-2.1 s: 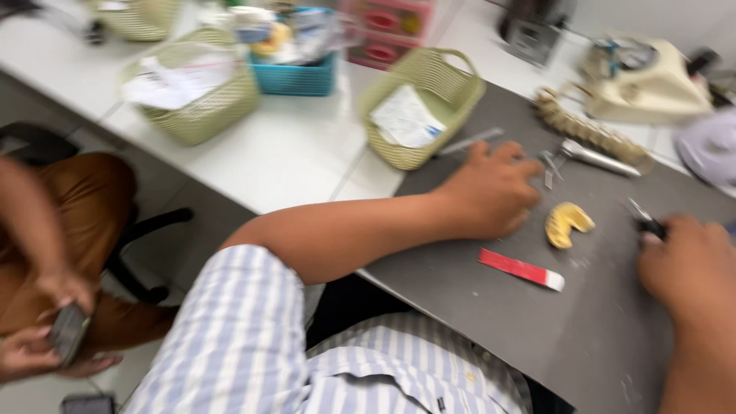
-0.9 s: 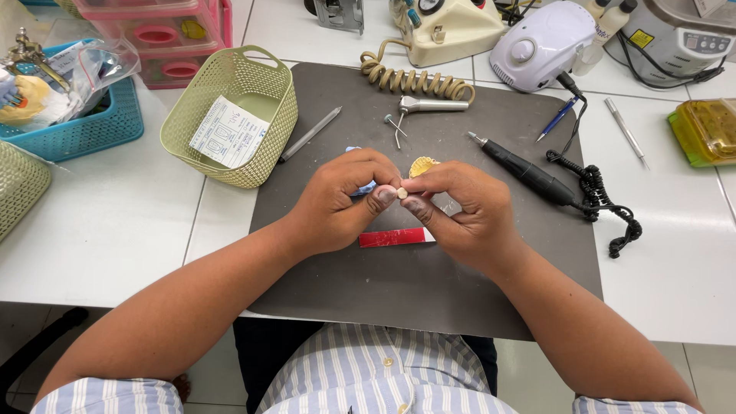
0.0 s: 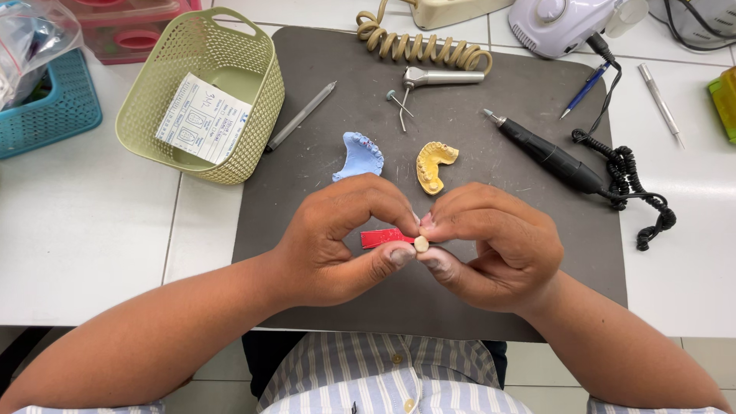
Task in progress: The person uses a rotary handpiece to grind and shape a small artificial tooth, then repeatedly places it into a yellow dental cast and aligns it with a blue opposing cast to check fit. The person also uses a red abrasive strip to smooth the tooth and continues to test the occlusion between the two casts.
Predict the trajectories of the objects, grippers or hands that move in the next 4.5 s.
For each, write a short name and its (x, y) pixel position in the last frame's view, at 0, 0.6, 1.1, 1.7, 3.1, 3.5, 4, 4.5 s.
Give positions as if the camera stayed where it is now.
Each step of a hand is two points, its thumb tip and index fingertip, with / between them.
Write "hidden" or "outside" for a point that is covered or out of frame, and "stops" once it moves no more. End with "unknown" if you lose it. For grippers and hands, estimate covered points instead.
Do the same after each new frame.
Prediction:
small artificial tooth: (421, 244) (417, 263) (407, 240) (390, 201) (431, 194) (423, 236) (420, 245) (424, 253)
left hand: (410, 257)/(408, 235) (408, 275)/(407, 249) (407, 267)/(404, 244) (390, 202)/(375, 187) (414, 200)/(420, 204) (408, 234)/(417, 241) (411, 239)/(424, 252) (414, 246)/(420, 260)
right hand: (422, 255)/(430, 230) (418, 277)/(423, 250) (422, 259)/(417, 247) (448, 234)/(444, 217) (447, 229)/(458, 192) (420, 258)/(433, 220) (431, 269)/(437, 241) (430, 272)/(443, 248)

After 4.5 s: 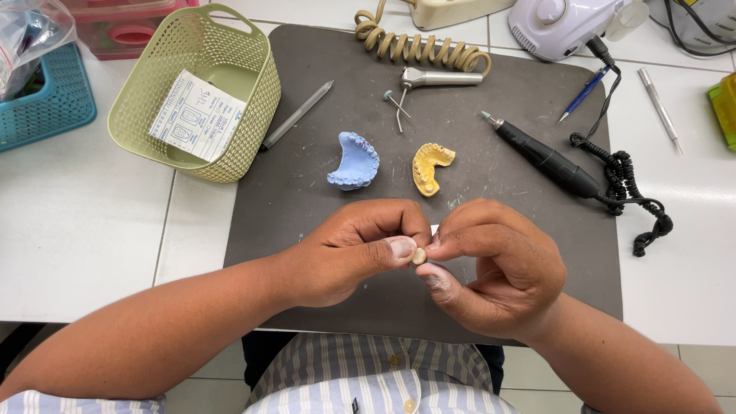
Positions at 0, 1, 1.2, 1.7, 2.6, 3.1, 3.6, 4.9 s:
small artificial tooth: (419, 255) (478, 129) (453, 138) (448, 145) (436, 138) hidden hidden hidden
yellow dental cast: (429, 166) (429, 166) (429, 166) (429, 166) (416, 158) (416, 173) (418, 177) (419, 211)
left hand: (409, 248)/(415, 262) (393, 196)/(403, 149) (405, 195)/(419, 134) (415, 191)/(422, 142) (416, 179)/(411, 139) (409, 195)/(408, 170) (407, 205)/(403, 189) (417, 276)/(419, 169)
right hand: (425, 274)/(438, 250) (477, 137)/(479, 128) (457, 143)/(458, 132) (450, 151)/(455, 143) (444, 139)/(441, 137) (437, 152)/(442, 143) (445, 169)/(446, 137) (452, 191)/(440, 179)

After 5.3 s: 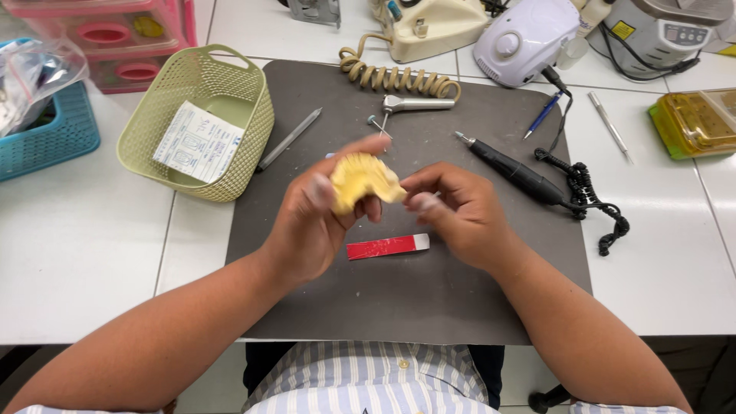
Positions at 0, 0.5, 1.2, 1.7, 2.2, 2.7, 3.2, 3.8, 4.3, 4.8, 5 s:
small artificial tooth: hidden (321, 131) (352, 157) (344, 154) (335, 151) (328, 148) hidden hidden hidden hidden hidden
yellow dental cast: (365, 181) (291, 123) (326, 146) (341, 140) (332, 143) (303, 141) (336, 154) (357, 175) (358, 170) stops
blue dental cast: (340, 176) (340, 176) (421, 109) (421, 121) (448, 84) (404, 122) (375, 165) (376, 178) (371, 180) (359, 193) (348, 201)
left hand: (315, 177)/(377, 142) (248, 101)/(312, 89) (298, 126)/(353, 121) (300, 135)/(354, 113) (291, 141)/(342, 115) (254, 126)/(318, 114) (326, 192)/(334, 112) (355, 226)/(360, 130) (362, 221)/(363, 126) (391, 224)/(366, 125) (372, 221)/(370, 141)
right hand: (418, 201)/(405, 185) (337, 224)/(359, 157) (481, 94)/(420, 103) (478, 106)/(429, 97) (507, 86)/(449, 56) (426, 96)/(375, 89) (374, 211)/(392, 122) (383, 224)/(409, 131) (384, 220)/(406, 129) (365, 212)/(394, 170) (367, 213)/(387, 187)

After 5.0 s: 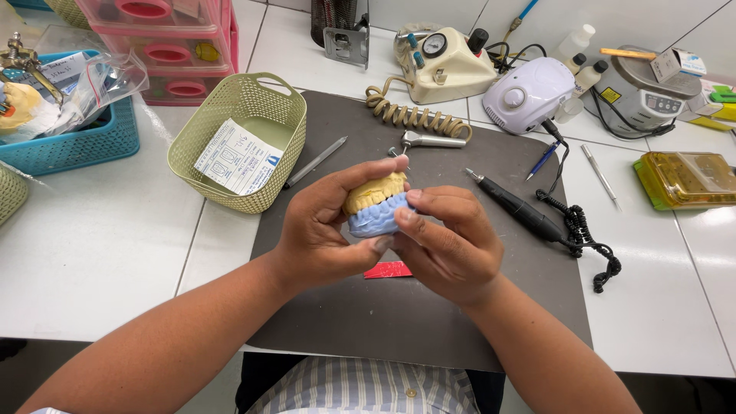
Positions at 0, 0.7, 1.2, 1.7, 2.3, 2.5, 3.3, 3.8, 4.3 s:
yellow dental cast: (375, 191) (370, 188) (351, 177) (390, 205) (379, 218) (379, 222) (380, 224) (410, 183) (439, 219)
blue dental cast: (379, 216) (379, 213) (372, 182) (398, 180) (374, 189) (373, 195) (375, 202) (392, 164) (369, 204)
left hand: (387, 242)/(393, 168) (373, 240)/(372, 171) (375, 209)/(347, 163) (394, 232)/(367, 166) (400, 241)/(382, 164) (404, 235)/(379, 170) (410, 236)/(390, 172) (385, 189)/(396, 134) (334, 181)/(376, 179)
right hand: (382, 235)/(406, 211) (383, 230)/(418, 185) (357, 227)/(392, 181) (389, 225)/(412, 168) (389, 235)/(421, 186) (381, 230)/(408, 212) (385, 232)/(402, 220) (412, 203)/(424, 171) (459, 221)/(428, 195)

